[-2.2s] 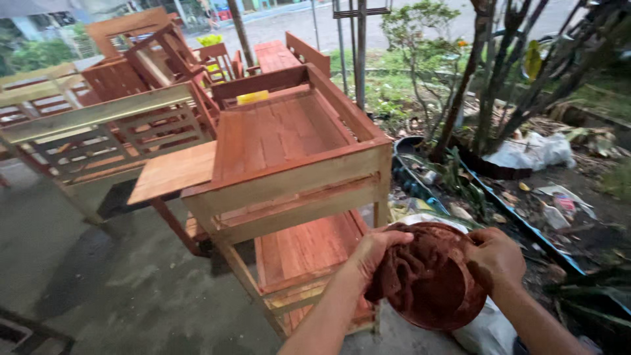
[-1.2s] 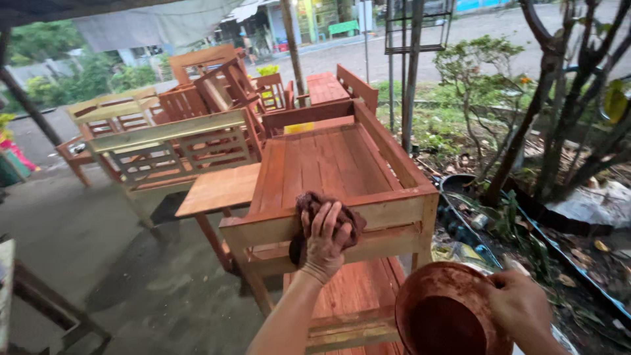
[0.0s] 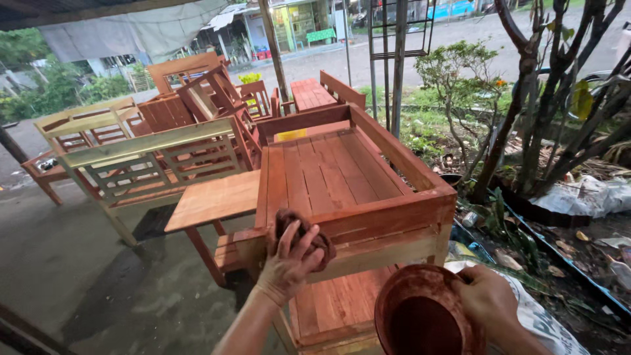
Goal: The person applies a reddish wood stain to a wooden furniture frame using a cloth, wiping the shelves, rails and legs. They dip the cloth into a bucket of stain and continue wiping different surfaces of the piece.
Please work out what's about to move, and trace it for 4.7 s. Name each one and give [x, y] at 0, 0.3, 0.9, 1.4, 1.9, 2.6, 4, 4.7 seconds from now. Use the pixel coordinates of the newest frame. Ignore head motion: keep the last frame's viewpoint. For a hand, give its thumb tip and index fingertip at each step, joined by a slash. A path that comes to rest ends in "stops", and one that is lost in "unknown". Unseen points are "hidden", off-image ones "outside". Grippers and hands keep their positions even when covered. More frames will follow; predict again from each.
reddish-brown stained cloth: [301, 237] [308, 235] [415, 204] [426, 209] [312, 234] [252, 256] [270, 246] [315, 220]
small round stain bucket: [428, 316] [439, 315] [446, 302] [431, 304] [389, 321] [387, 322] [387, 319] [392, 319]
left hand: [308, 261]/[318, 256] [320, 255]/[329, 249] [441, 232]/[449, 225] [437, 234]/[444, 231] [321, 251]/[328, 245] [252, 254]/[237, 248] [256, 237]/[251, 223] [336, 223]/[332, 212]
right hand: [451, 278]/[460, 278] [459, 275]/[470, 276] [466, 268]/[471, 265] [439, 278]/[447, 277] [399, 288]/[406, 287] [397, 291]/[396, 286] [399, 290]/[398, 286] [402, 294]/[409, 292]

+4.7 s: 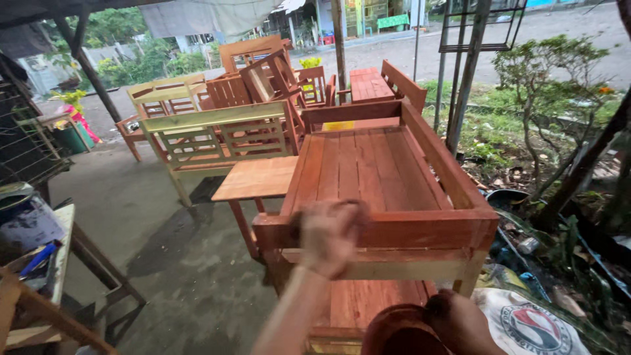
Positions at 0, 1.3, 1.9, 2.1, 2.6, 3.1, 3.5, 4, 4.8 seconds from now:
reddish-brown stained cloth: [337, 219] [300, 246] [301, 263] [336, 262] [377, 269] [304, 268] [360, 265] [357, 269] [453, 271]
small round stain bucket: [406, 335] [406, 349] outside outside outside [426, 345] [439, 349] [471, 349] outside
left hand: [358, 225]/[356, 213] [302, 250]/[311, 244] [311, 264]/[292, 253] [348, 265]/[326, 255] [375, 271]/[388, 253] [300, 266]/[284, 257] [381, 268]/[368, 261] [369, 297]/[382, 291] [469, 295]/[471, 291]
right hand: [423, 312]/[432, 312] [429, 329]/[435, 330] [464, 351]/[463, 342] [478, 352]/[480, 346] [482, 332]/[486, 330] [451, 320]/[456, 319] [464, 326]/[472, 326] [499, 340]/[506, 340] [527, 350]/[541, 352]

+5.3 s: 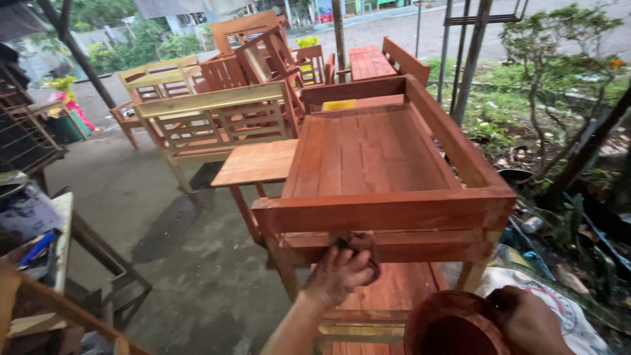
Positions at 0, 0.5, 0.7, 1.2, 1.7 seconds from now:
reddish-brown stained cloth: [358, 252] [304, 252] [313, 249] [293, 257] [307, 258]
small round stain bucket: [454, 328] [430, 331] [429, 332] [414, 324] [397, 323]
left hand: [356, 282]/[368, 273] [307, 280]/[313, 270] [328, 278]/[335, 268] [301, 282]/[308, 273] [293, 252]/[275, 238]
right hand: [485, 307]/[492, 307] [452, 309]/[463, 309] [448, 308]/[457, 306] [431, 293]/[439, 293] [413, 292]/[421, 296]

